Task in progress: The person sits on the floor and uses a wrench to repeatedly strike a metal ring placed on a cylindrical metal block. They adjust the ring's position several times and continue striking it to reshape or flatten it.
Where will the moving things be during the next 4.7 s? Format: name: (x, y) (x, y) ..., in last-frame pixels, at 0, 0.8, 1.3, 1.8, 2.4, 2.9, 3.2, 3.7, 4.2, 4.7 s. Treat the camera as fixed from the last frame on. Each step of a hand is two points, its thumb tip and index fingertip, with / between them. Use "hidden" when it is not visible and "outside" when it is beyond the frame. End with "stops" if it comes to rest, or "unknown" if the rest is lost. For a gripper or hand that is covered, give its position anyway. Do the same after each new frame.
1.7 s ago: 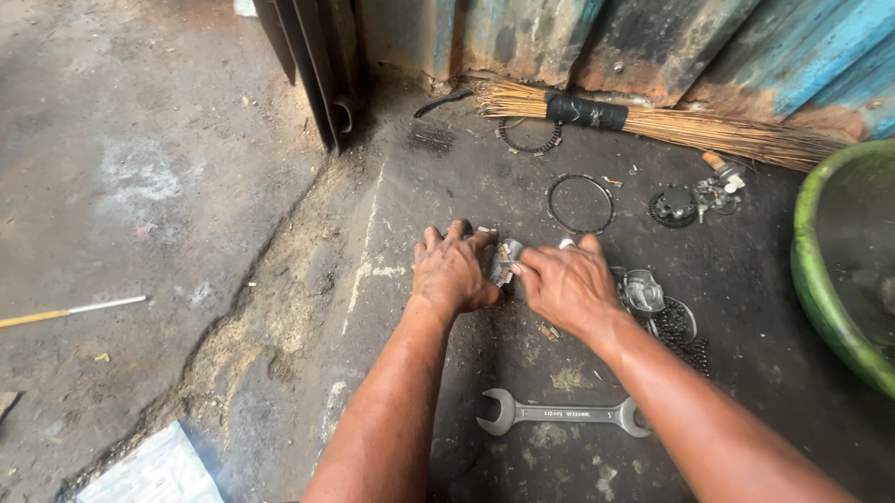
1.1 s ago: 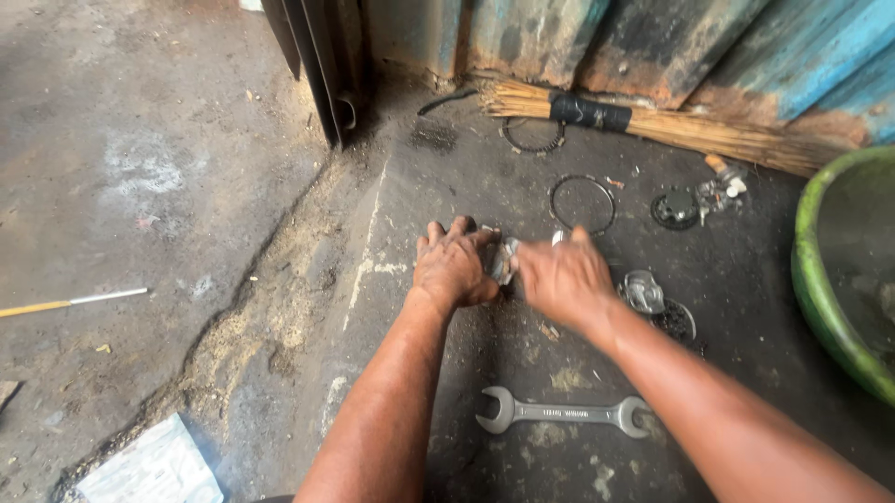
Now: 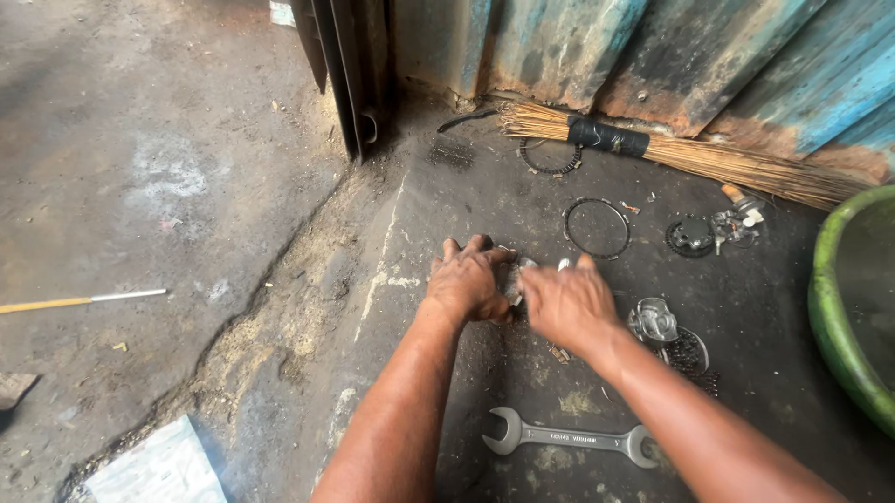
thin flat metal tool: (559, 284) (567, 297) (570, 281) (538, 292) (553, 305) (576, 269) (573, 283) (573, 278) (573, 263) (572, 279)
cylindrical metal block: (510, 278) (513, 277) (510, 279) (488, 279) (505, 277) stops
left hand: (510, 320)/(512, 252) (507, 316)/(513, 252) (503, 320)/(508, 249) (486, 323)/(491, 252) (495, 316)/(504, 252) (494, 319)/(503, 252) (497, 317)/(504, 252) (498, 319)/(505, 253) (499, 311)/(507, 251) (498, 311)/(507, 252)
right hand: (531, 277)/(526, 271) (531, 288)/(527, 284) (533, 279)/(534, 278) (524, 303)/(502, 273) (517, 300)/(515, 298) (532, 271)/(517, 263) (535, 285)/(507, 279) (540, 270)/(511, 269) (536, 278)/(514, 269) (537, 287)/(510, 275)

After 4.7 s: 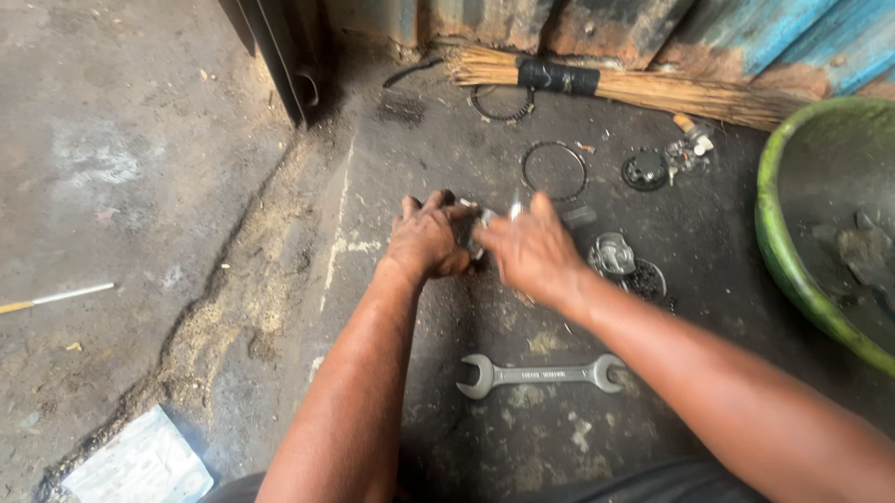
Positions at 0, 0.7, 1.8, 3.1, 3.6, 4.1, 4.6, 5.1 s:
left hand: (467, 266)/(471, 207) (470, 269)/(473, 206) (472, 269)/(478, 208) (479, 267)/(481, 207) (476, 274)/(478, 207) (491, 282)/(467, 204) (490, 283)/(462, 201) (481, 271)/(458, 204)
right hand: (502, 239)/(476, 230) (494, 217)/(478, 216) (503, 248)/(486, 240) (503, 263)/(488, 247) (493, 250)/(479, 239) (505, 238)/(482, 235) (498, 229)/(474, 216) (507, 238)/(480, 236)

